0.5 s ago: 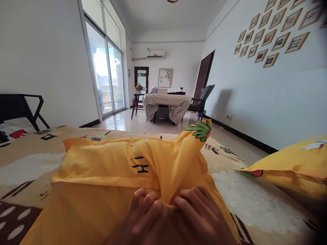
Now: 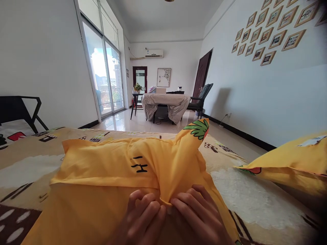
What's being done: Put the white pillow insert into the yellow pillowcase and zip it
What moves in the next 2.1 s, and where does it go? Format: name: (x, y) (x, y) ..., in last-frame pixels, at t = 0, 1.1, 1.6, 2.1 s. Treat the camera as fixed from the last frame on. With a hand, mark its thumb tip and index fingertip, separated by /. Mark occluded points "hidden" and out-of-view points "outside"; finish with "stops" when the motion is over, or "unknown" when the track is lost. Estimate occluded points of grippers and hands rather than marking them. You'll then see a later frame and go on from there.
yellow pillow with rabbit print: (138, 192) (138, 195) (138, 195) (130, 192)
left hand: (160, 212)/(164, 212) (127, 171)/(131, 172) (128, 189)/(137, 187) (143, 200)/(141, 211)
right hand: (179, 203)/(172, 206) (180, 177)/(180, 165) (191, 168)/(190, 167) (189, 182)/(186, 189)

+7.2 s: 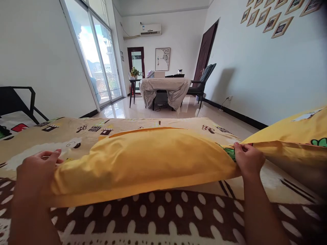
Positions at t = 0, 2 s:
yellow pillow with rabbit print: (146, 165) (154, 187)

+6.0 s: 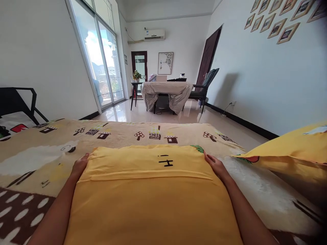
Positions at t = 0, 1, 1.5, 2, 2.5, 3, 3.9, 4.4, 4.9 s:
yellow pillow with rabbit print: (151, 196) (148, 214) (141, 123) (152, 189) (148, 186) (151, 190) (152, 189) (154, 185) (154, 181)
right hand: (205, 156)/(202, 155) (219, 188)/(210, 185) (241, 133)/(244, 128) (228, 170)/(229, 172) (155, 141)/(157, 140) (157, 147)/(156, 146) (199, 154)/(196, 154) unknown

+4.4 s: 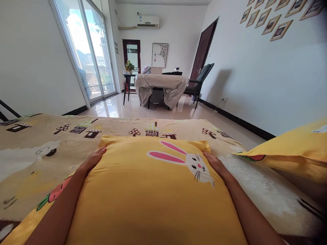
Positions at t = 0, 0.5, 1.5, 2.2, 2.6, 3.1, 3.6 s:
yellow pillow with rabbit print: (153, 187) (153, 184) (154, 187) (150, 187) (149, 185) (152, 178) (152, 179)
left hand: (106, 148)/(107, 146) (104, 148)/(106, 146) (154, 181)/(161, 162) (50, 207)/(60, 187) (131, 151)/(137, 141) unknown

